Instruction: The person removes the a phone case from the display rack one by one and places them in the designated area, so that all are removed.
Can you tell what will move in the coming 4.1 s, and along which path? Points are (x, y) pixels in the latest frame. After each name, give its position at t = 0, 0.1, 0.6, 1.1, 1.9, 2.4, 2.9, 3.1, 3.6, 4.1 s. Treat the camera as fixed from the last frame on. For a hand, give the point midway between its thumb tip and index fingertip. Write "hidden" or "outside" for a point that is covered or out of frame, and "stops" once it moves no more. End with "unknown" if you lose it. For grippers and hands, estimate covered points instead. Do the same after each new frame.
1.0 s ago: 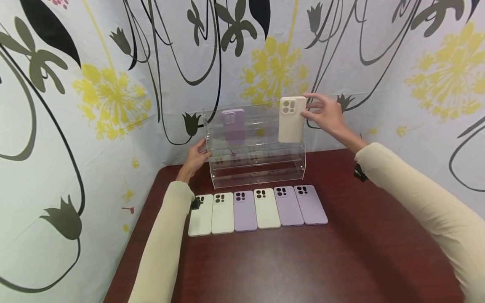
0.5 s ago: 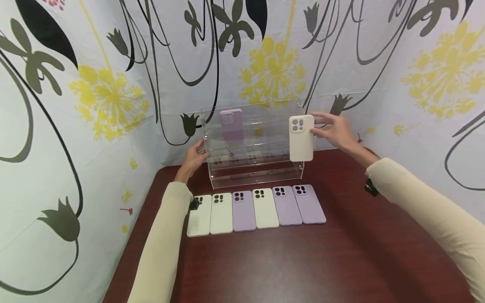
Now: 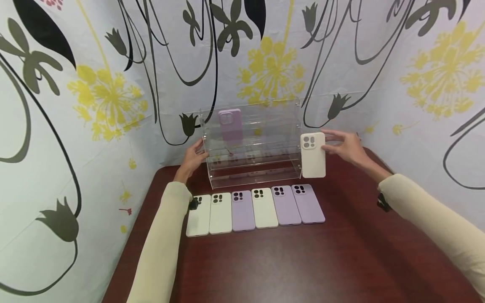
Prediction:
cream white phone case: (313, 155) (315, 158) (323, 172) (328, 183) (330, 199) stops
right hand: (327, 139) (329, 142) (336, 156) (339, 166) (338, 184) (338, 185) (338, 187) (338, 187) (337, 182) (322, 164)

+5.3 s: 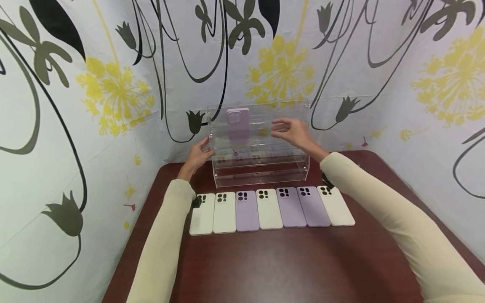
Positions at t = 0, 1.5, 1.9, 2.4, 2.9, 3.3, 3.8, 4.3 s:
lilac phone case: (239, 124) (243, 120) (252, 113) (270, 109) (290, 126) (312, 144) (334, 160) (355, 176)
right hand: (276, 129) (257, 111) (267, 103) (286, 98) (306, 109) (326, 128) (349, 146) (368, 162)

